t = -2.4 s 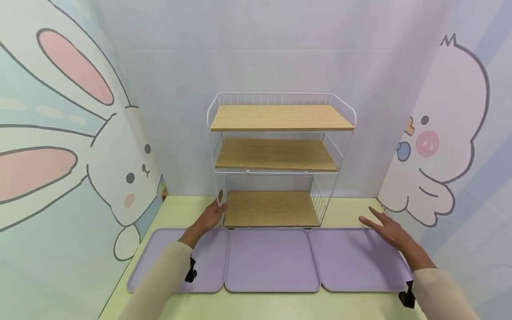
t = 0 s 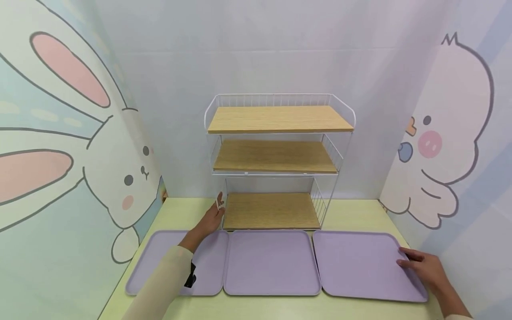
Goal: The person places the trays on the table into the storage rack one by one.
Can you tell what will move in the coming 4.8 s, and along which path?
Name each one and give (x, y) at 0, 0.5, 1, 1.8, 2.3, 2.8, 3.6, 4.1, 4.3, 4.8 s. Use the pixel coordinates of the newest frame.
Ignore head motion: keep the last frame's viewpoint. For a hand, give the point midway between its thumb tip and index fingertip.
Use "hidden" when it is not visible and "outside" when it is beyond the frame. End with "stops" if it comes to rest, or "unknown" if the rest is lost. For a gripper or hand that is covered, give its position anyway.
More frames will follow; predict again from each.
purple tray: (366, 264) (367, 266) (366, 264) (364, 258) (340, 258) (311, 252) (276, 231) (270, 210) stops
right hand: (404, 259) (407, 255) (404, 253) (399, 250) (374, 248) (345, 241) (309, 222) (303, 205) (300, 205) (300, 210)

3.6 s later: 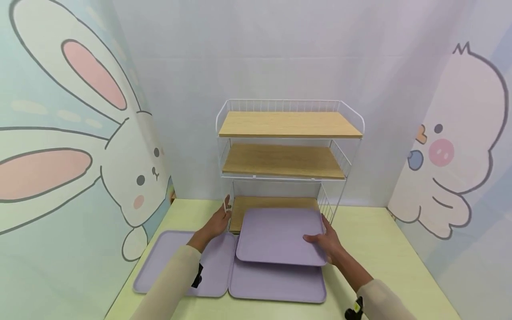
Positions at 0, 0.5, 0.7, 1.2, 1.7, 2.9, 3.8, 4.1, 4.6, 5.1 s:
purple tray: (282, 235) (277, 214) stops
purple tray: (277, 277) (277, 277) (277, 277) (277, 277) (277, 277) (277, 277) (271, 264) (272, 264) stops
right hand: (316, 227) (310, 210) (307, 210) (307, 215) (307, 216) (315, 264) (324, 265) stops

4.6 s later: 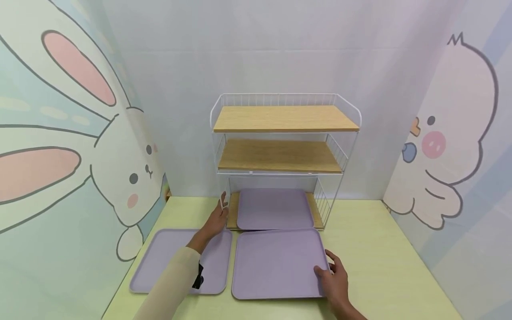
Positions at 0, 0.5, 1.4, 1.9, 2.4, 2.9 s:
purple tray: (279, 263) (277, 263) (277, 223) (275, 212) (282, 186) hidden
right hand: (322, 263) (322, 261) (328, 222) (328, 208) (336, 188) unknown

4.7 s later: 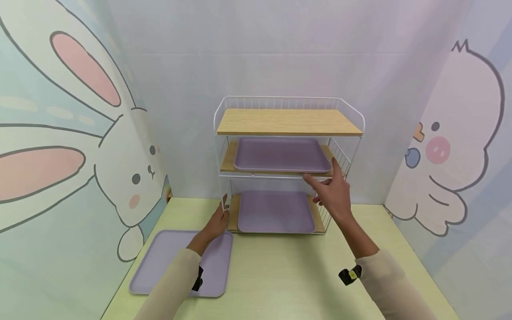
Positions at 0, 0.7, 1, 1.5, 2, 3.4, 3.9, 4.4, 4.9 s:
purple tray: (183, 262) (183, 262) (183, 262) (183, 262) (199, 264) (269, 266) (269, 267) (269, 268) (274, 265)
right hand: (322, 167) (270, 259) (245, 272) (232, 274) (240, 275) (315, 270) (317, 278) (318, 278) (317, 271)

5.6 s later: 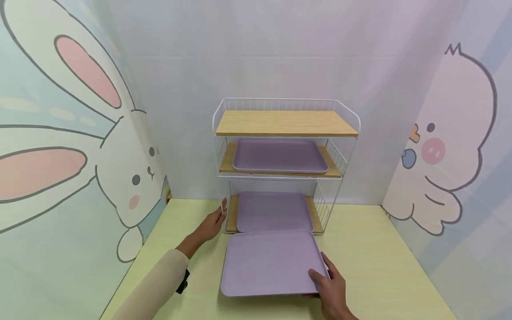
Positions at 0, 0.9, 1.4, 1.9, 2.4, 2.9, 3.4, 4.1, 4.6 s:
purple tray: (274, 262) (275, 221) (274, 205) (275, 182) (278, 172) (282, 152) (283, 136) (283, 131) hidden
right hand: (317, 265) (328, 227) (330, 210) (335, 188) (341, 175) (341, 155) (336, 135) (324, 139) unknown

